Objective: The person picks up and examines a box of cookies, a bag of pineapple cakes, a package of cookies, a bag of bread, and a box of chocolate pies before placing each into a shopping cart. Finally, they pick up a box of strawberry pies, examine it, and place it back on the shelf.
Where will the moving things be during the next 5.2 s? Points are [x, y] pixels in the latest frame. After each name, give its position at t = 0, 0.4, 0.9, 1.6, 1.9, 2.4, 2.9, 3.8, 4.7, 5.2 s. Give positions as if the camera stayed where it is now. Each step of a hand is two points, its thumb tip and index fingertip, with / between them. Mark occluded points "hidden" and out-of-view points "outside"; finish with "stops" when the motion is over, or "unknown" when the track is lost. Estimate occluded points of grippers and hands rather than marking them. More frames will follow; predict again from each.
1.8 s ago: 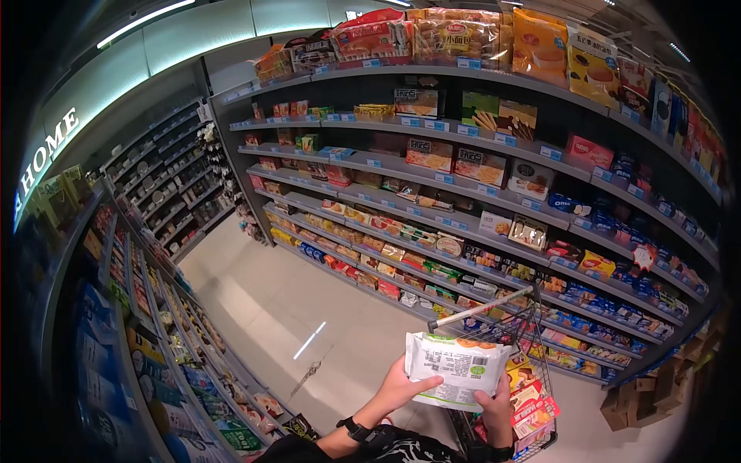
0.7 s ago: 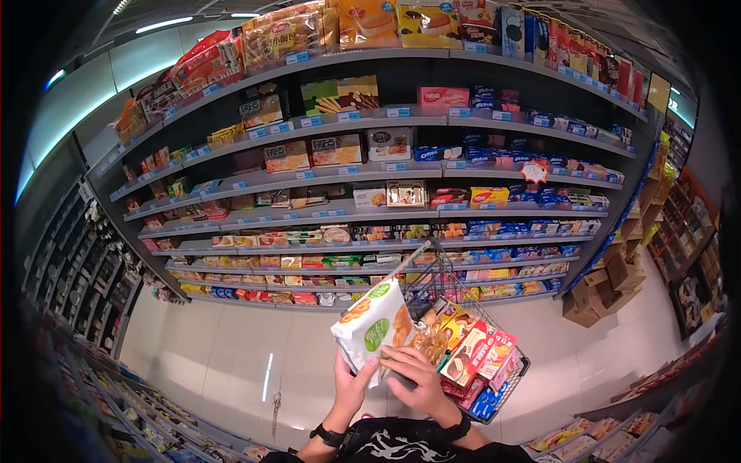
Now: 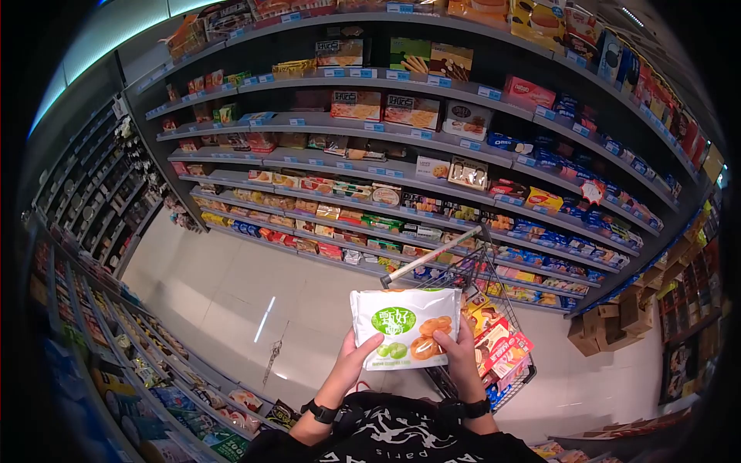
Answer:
white and green cookie pack: [406, 329] [338, 315] [302, 276] [325, 183] [345, 180] [415, 202] [425, 227] [433, 225] stops
left hand: [378, 337]/[377, 320] [320, 328]/[320, 314] [289, 292]/[291, 288] [309, 205]/[307, 207] [329, 197]/[328, 200] [352, 176]/[354, 176] [399, 163]/[402, 156] [428, 154]/[432, 159] [412, 144]/[411, 147] [402, 144]/[410, 139]
right hand: [435, 333]/[440, 309] [366, 316]/[374, 297] [325, 270]/[328, 261] [340, 190]/[340, 189] [358, 188]/[362, 190] [419, 206]/[431, 209] [418, 240]/[431, 231] stops

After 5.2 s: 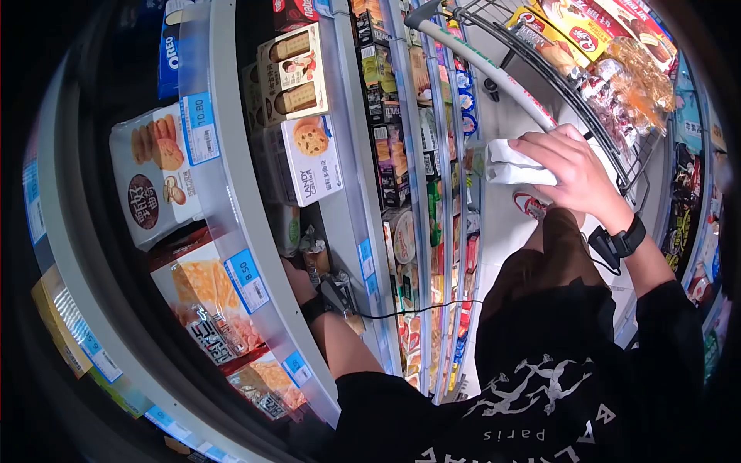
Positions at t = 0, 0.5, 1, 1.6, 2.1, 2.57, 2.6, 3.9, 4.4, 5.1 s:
white and green cookie pack: [515, 162] [511, 161] [510, 162] [418, 243] [342, 277] [334, 252] [332, 250] stops
white and green cookie pack: [287, 229] [290, 247] [308, 251] [316, 256] hidden hidden hidden hidden hidden hidden
metal shopping cart: [573, 75] [573, 75] [573, 75] [573, 75] [573, 75] [573, 75] [573, 75] [604, 48] [613, 48] [614, 50]
left hand: [290, 258]/[274, 247] [289, 285]/[281, 280] [311, 293]/[298, 293] [375, 307]/[340, 296] [325, 310]/[323, 309] [340, 287]/[333, 282] [342, 286]/[335, 282] [625, 244]/[602, 227] [626, 234]/[603, 227] [636, 254]/[610, 244]
right hand: [542, 182]/[518, 146] [538, 180]/[516, 145] [538, 183]/[513, 148] [453, 261]/[440, 204] [358, 296]/[331, 257] [336, 253]/[307, 244] [339, 248]/[309, 243] unknown

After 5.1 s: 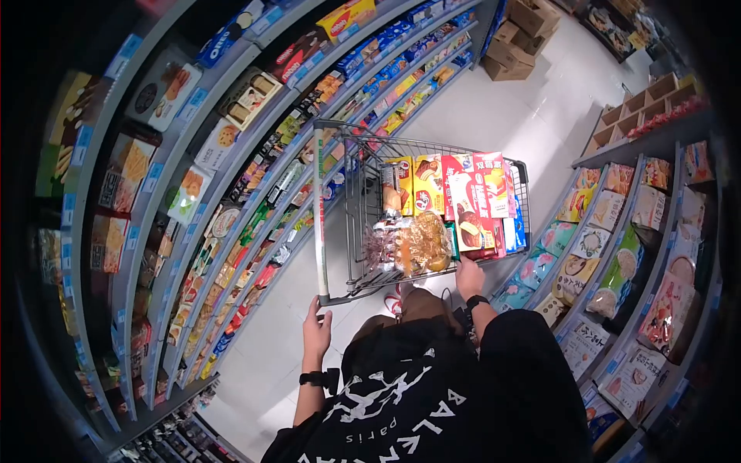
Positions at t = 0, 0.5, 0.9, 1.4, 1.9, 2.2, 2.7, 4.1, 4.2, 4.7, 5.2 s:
green-edged cracker pack: [454, 241] [459, 277] [324, 374] [354, 396] [338, 410] [342, 418] [303, 431] [204, 416] [189, 410] [164, 356] hidden
left hand: [329, 312]/[317, 297] [336, 359]/[328, 345] [324, 398]/[328, 367] [333, 424]/[328, 399] [337, 437]/[322, 421] [345, 441]/[333, 428] [304, 454]/[287, 447] [217, 433]/[213, 425] [203, 423]/[194, 416] [163, 364]/[161, 362] [164, 303]/[165, 301]
right hand: [457, 263]/[460, 259] [473, 288]/[475, 287] [365, 410]/[347, 412] [367, 403]/[354, 368] [360, 417]/[352, 395] [356, 418]/[343, 405] [309, 442]/[294, 419] [214, 424]/[199, 416] [203, 419]/[189, 417] [163, 353]/[156, 348] [313, 267]/[333, 253]

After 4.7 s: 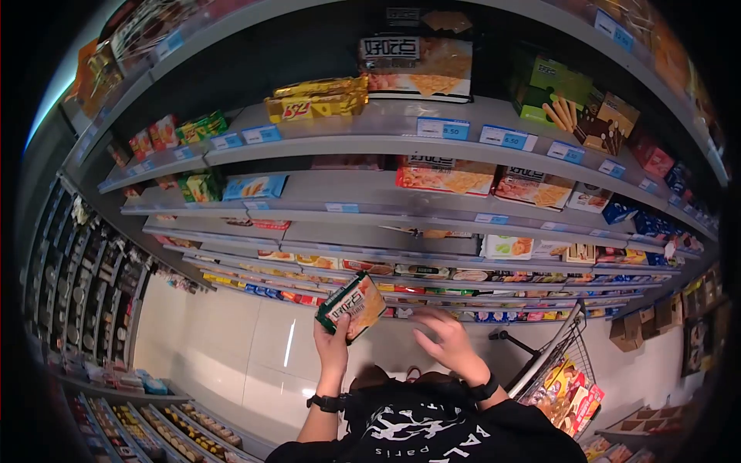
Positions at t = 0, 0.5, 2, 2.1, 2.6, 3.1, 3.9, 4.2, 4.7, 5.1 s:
long orange and silver biscuit pack: [582, 430] [582, 430] [582, 430] [582, 430] [582, 430] [508, 411] [653, 406] [622, 415] [600, 395] [581, 383]
metal shopping cart: [559, 382] [558, 393] [496, 412] [496, 415] [518, 433] stops
left hand: [345, 315]/[337, 306] [328, 236]/[329, 235] [341, 225]/[340, 213] [350, 230]/[349, 218] [377, 280]/[376, 266] [379, 336]/[384, 326] [474, 393]/[494, 363] [441, 376]/[456, 340] [430, 358]/[441, 327] [429, 355]/[442, 326]
right hand: [417, 333]/[413, 318] [517, 378]/[534, 382] [413, 445]/[423, 448] [410, 450]/[420, 451] [520, 402]/[528, 399] [459, 423]/[475, 419] [525, 397]/[529, 371] [495, 397]/[506, 369] [504, 395]/[509, 373] [499, 390]/[510, 372]

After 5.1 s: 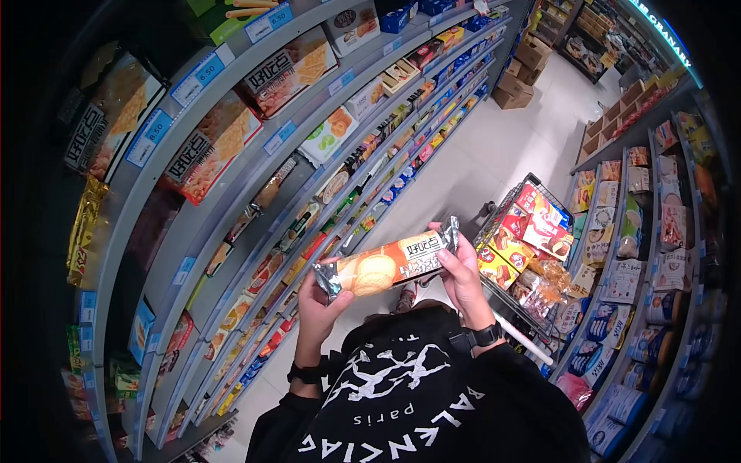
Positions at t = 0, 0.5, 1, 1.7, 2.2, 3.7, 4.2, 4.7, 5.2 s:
long orange and silver biscuit pack: [387, 263] [382, 258] [345, 289] [349, 280] [369, 274] [340, 212] [334, 193] [276, 178] hidden
left hand: [351, 293]/[334, 259] [367, 282]/[346, 244] [388, 302]/[358, 263] [332, 270]/[322, 254] [359, 281]/[361, 263] [348, 230]/[333, 221] [340, 232]/[322, 192] [288, 208]/[273, 187] [284, 209]/[279, 208]
right hand: [440, 250]/[433, 225] [405, 261]/[419, 229] [395, 245]/[385, 232] [403, 262]/[394, 265] [379, 289]/[378, 263] [374, 256]/[369, 222] [369, 183]/[370, 156] [303, 165]/[304, 165] [312, 161]/[315, 159]

